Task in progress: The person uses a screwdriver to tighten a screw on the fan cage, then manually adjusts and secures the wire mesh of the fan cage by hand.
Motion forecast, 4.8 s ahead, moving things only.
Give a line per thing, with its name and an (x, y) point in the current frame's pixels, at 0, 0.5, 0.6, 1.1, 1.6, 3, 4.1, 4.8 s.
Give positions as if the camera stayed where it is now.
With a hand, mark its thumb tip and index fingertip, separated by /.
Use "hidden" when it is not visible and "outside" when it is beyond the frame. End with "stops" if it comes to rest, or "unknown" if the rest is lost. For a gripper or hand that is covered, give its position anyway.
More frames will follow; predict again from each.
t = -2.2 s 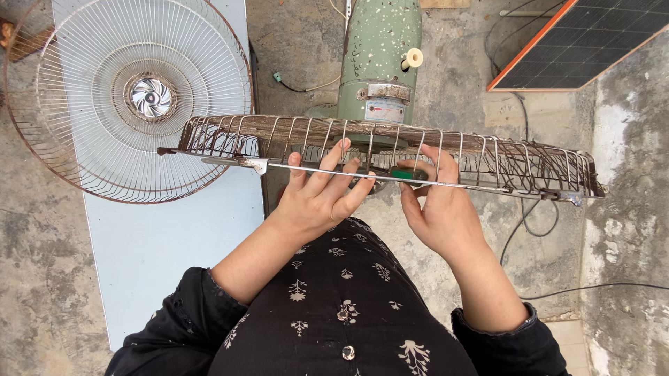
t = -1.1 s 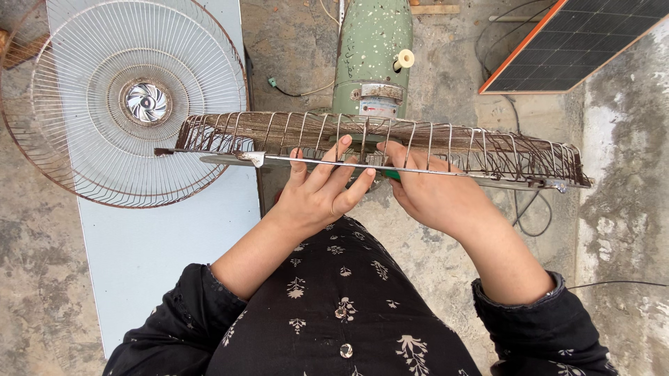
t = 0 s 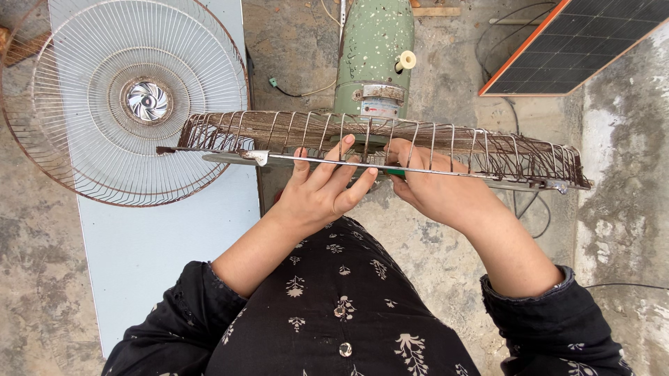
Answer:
right hand: (396, 187)/(396, 150) (395, 184)/(396, 149) (395, 184)/(395, 149) (393, 179)/(386, 150) (391, 181)/(383, 148) (415, 173)/(410, 153) (415, 171)/(406, 143) (391, 169)/(382, 139)

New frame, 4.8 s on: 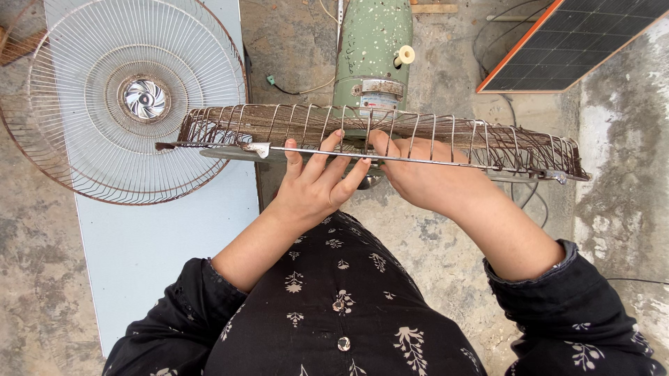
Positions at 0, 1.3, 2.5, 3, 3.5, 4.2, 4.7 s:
right hand: (387, 165)/(377, 135) (387, 168)/(382, 141) (398, 170)/(371, 145) (422, 170)/(401, 139) (417, 170)/(398, 142) (409, 168)/(377, 139) (388, 167)/(376, 151)

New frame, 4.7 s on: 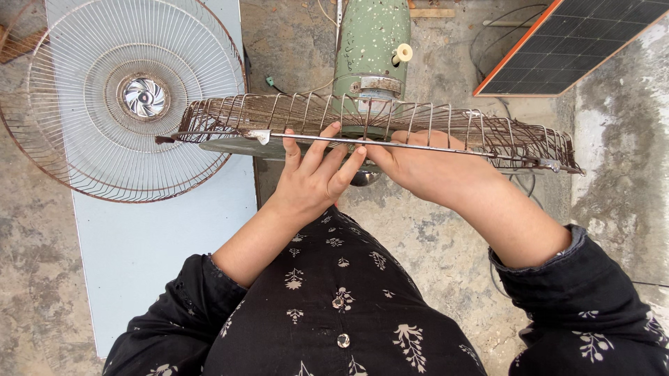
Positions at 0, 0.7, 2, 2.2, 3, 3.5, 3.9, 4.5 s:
right hand: (385, 161)/(373, 146) (386, 158)/(380, 131) (394, 157)/(373, 135) (393, 157)/(373, 136) (390, 158)/(374, 119) (391, 165)/(363, 144) (395, 161)/(370, 149) (395, 169)/(371, 127)

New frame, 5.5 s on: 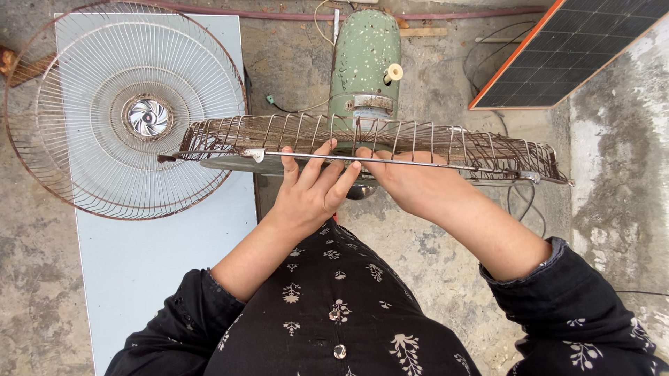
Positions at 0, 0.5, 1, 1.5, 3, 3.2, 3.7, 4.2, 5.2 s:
right hand: (389, 173)/(368, 150) (382, 186)/(378, 138) (391, 176)/(362, 147) (389, 176)/(365, 152) (384, 176)/(369, 145) (378, 186)/(377, 142) (403, 177)/(378, 147) (405, 176)/(376, 146) (373, 188)/(386, 156)

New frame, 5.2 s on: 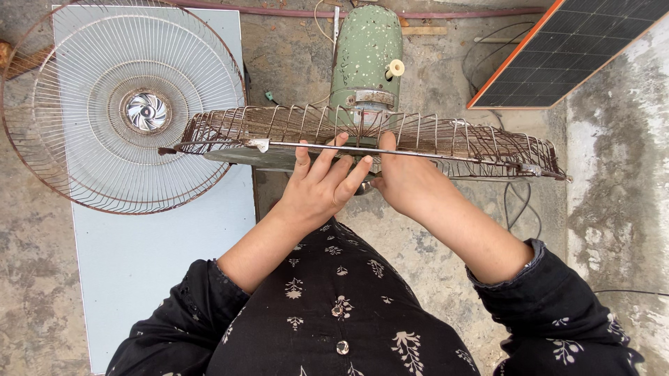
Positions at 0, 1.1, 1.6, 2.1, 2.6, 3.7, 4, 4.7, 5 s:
green-handled screwdriver: hidden (374, 201) (275, 236) (194, 250) (203, 247) (221, 241) stops
round wire front fan grille with chrome center cap: (145, 111) (145, 111) (145, 111) (145, 111) (145, 111) (145, 111) (102, 104) (107, 109) (110, 125)
left hand: (353, 176)/(366, 159) (328, 222)/(329, 229) (200, 300)/(191, 302) outside outside (83, 357)/outside (82, 362)/outside outside outside
right hand: (376, 184)/(390, 151) (376, 237)/(392, 200) (256, 291)/(240, 268) (145, 302)/(123, 290) (170, 271)/(145, 262) (149, 250)/(128, 245) (136, 225)/(99, 218) (125, 222)/(84, 222) (96, 238)/(41, 248)

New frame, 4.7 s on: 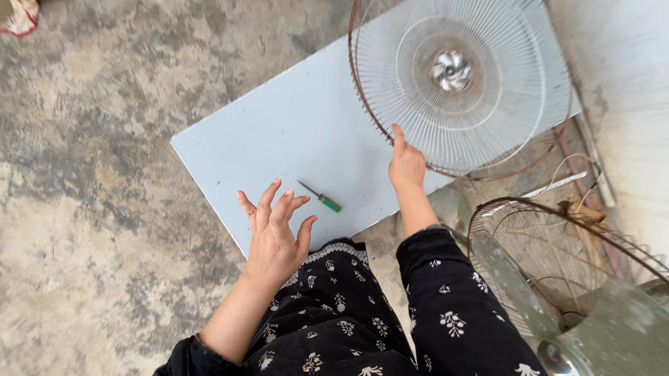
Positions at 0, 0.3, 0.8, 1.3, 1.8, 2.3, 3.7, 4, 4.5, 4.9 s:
round wire front fan grille with chrome center cap: (452, 71) (451, 87) (419, 140) (420, 141) (409, 176) (430, 237) (506, 292) (517, 306) (521, 319) (528, 321)
left hand: (311, 215)/(289, 192) (322, 234)/(296, 214) (331, 283)/(294, 269) (395, 357)/(382, 363) outside outside outside unknown
right hand: (401, 155)/(396, 124) (413, 159)/(405, 125) (441, 180)/(492, 128) (528, 235)/(622, 182) (668, 353)/outside outside outside outside outside outside

